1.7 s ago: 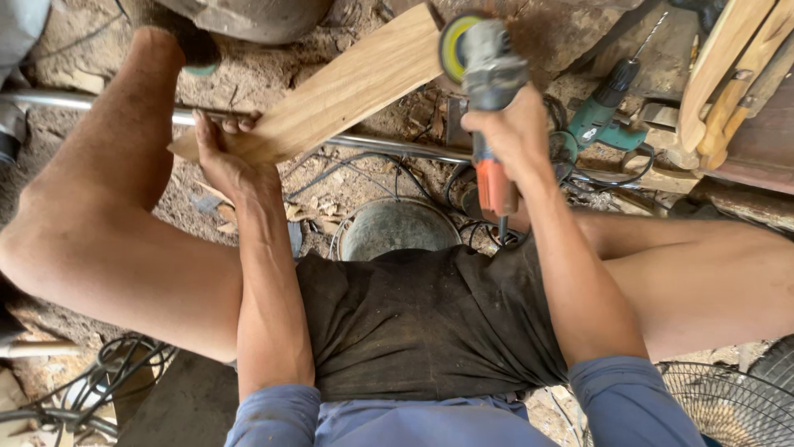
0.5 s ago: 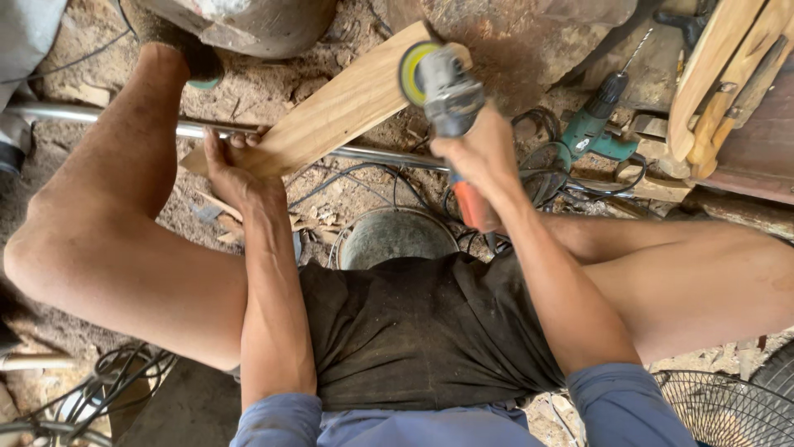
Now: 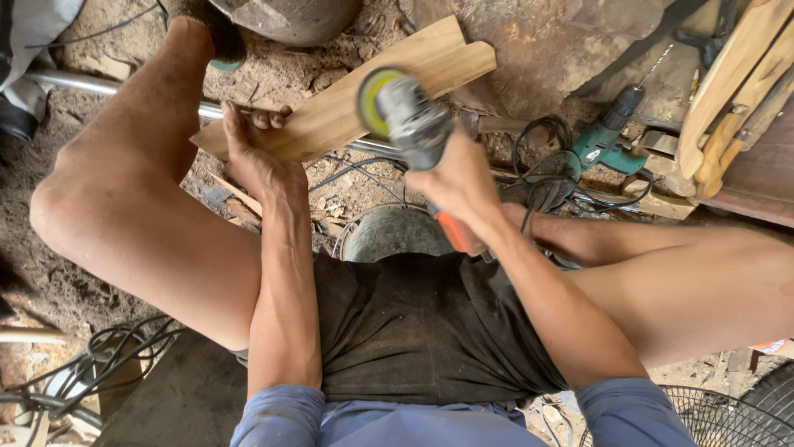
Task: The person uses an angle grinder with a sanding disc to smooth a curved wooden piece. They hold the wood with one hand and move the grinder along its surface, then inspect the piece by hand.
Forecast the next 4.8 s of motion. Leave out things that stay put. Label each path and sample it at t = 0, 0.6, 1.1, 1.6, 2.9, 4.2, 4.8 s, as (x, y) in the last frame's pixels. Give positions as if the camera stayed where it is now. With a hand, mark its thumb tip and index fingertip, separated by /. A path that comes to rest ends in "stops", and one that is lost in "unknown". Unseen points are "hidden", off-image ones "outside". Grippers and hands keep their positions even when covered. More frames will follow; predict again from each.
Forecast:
curved light wooden piece: (345, 108) (354, 105) (344, 104) (412, 81) (370, 108) (469, 138) (466, 114)
orange and grey angle grinder: (424, 143) (497, 111) (462, 111) (423, 150) (559, 92) (658, 117) (645, 124)
left hand: (224, 107)/(242, 117) (227, 109)/(246, 120) (212, 113)/(235, 127) (266, 93)/(281, 93) (244, 122)/(257, 114) (401, 76)/(422, 74) (382, 66)/(401, 68)
right hand: (416, 184)/(436, 137) (469, 124)/(479, 110) (439, 140)/(449, 112) (413, 186)/(428, 143) (527, 101)/(540, 82) (650, 102)/(644, 98) (628, 120)/(625, 115)

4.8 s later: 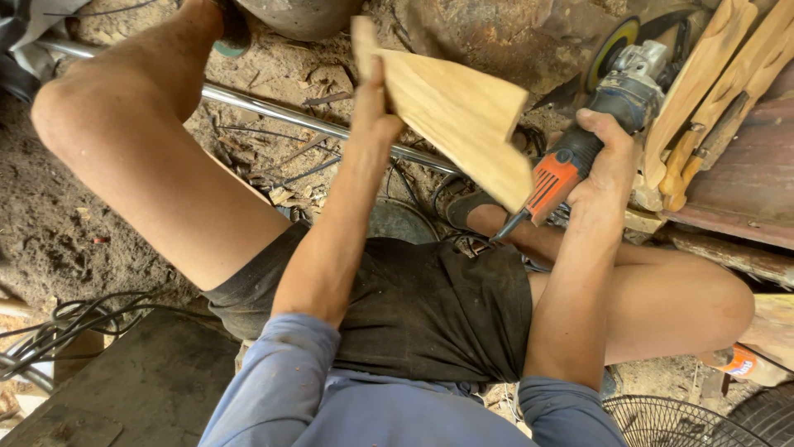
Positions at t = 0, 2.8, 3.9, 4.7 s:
curved light wooden piece: (449, 114) hidden (387, 46) (406, 54)
orange and grey angle grinder: (602, 124) (665, 133) (437, 148) (420, 163)
right hand: (585, 119)/(586, 117) (642, 126)/(653, 123) (415, 171)/(421, 148) (397, 185)/(403, 145)

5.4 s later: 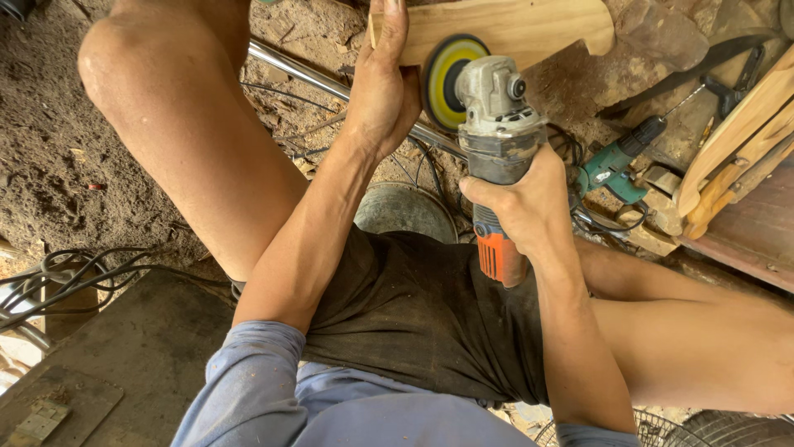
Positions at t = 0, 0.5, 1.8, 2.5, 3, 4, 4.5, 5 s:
curved light wooden piece: (502, 30) (503, 22) (509, 19) (506, 19) (512, 16) (538, 17) (483, 44) (529, 43)
orange and grey angle grinder: (501, 161) (515, 149) (513, 142) (502, 145) (510, 146) (514, 144) (552, 136) (630, 143)
left hand: (387, 10)/outside (385, 10)/outside (363, 4)/(439, 2) (373, 9)/outside (383, 14)/outside (396, 19)/outside (397, 13)/outside outside
right hand: (472, 181)/(487, 142) (483, 171)/(497, 139) (480, 164)/(489, 137) (468, 176)/(480, 138) (473, 174)/(482, 140) (479, 173)/(491, 136) (519, 157)/(536, 117) (610, 142)/(613, 121)

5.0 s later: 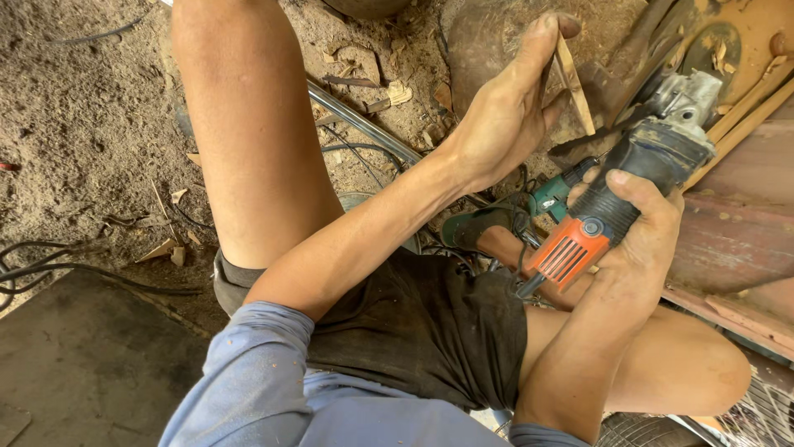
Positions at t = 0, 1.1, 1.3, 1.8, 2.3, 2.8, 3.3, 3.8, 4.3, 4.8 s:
curved light wooden piece: (573, 82) (538, 74) (542, 76) (549, 82) (547, 83) (535, 84) (514, 94) (511, 78) (508, 86) (495, 103)
orange and grey angle grinder: (633, 180) (554, 179) (540, 175) (543, 167) (548, 170) (535, 169) (575, 164) (534, 169) (513, 168) (572, 161)
left hand: (537, 36)/(587, 40) (447, 41)/(509, 42) (456, 46)/(517, 49) (455, 52)/(509, 66) (450, 59)/(502, 62) (474, 48)/(501, 51) (459, 57)/(469, 50) (456, 69)/(452, 51) (446, 70)/(443, 64) (435, 80)/(432, 74)
right hand: (620, 177)/(617, 160) (524, 193)/(532, 169) (512, 196)/(522, 167) (512, 186)/(525, 155) (518, 183)/(528, 162) (510, 184)/(517, 161) (544, 166)/(552, 154) (509, 185)/(524, 163) (500, 194)/(521, 161) (540, 167)/(548, 151)

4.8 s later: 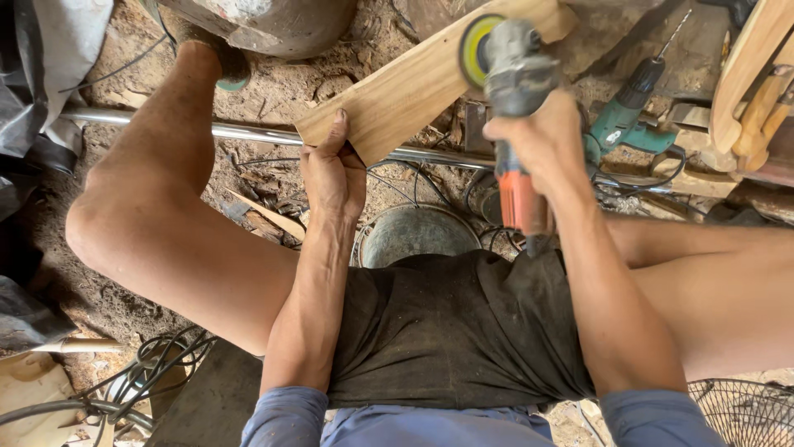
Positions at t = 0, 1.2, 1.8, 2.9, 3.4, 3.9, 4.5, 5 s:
curved light wooden piece: (428, 77) (416, 82) (407, 18) outside outside outside outside outside
orange and grey angle grinder: (521, 109) (509, 103) (599, 91) (718, 79) (727, 81) (710, 69) (698, 76) (698, 76)
left hand: (333, 114)/(331, 107) (323, 135)/(322, 129) (372, 112)/(375, 98) (647, 178)/(634, 114) (613, 153)/(602, 126) (463, 37)/(414, 33) (458, 58)/(482, 58) outside/(229, 12)
right hand: (484, 137)/(491, 111) (481, 127)/(490, 99) (572, 85)/(582, 75) (701, 88)/(682, 81) (699, 94)/(720, 79) (678, 76)/(710, 62) outside outside

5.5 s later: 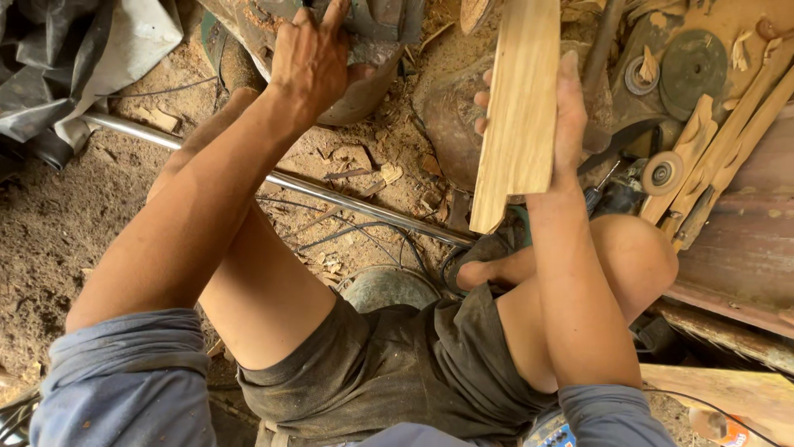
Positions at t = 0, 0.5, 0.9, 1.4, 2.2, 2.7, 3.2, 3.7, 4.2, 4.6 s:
curved light wooden piece: (524, 87) (511, 89) (510, 93) (556, 94) (472, 166) (444, 157) (452, 113) (439, 161) (448, 145) (457, 85)
left hand: (368, 74)/(329, 49) (450, 178)/(441, 130) (494, 226)/(490, 166) (497, 235)/(479, 146) (450, 339)/(447, 253) (434, 308)/(428, 234) (446, 247)/(442, 169) (426, 310)/(420, 235) (429, 284)/(424, 210) (454, 191)/(445, 127)
right hand: (579, 58)/(508, 56) (552, 75)/(511, 70) (554, 81)/(511, 70) (607, 93)/(561, 41) (512, 87)/(502, 69) (450, 86)/(465, 54) outside/(466, 25) (467, 61)/(467, 34) (462, 91)/(467, 58) (482, 20)/(463, 19)

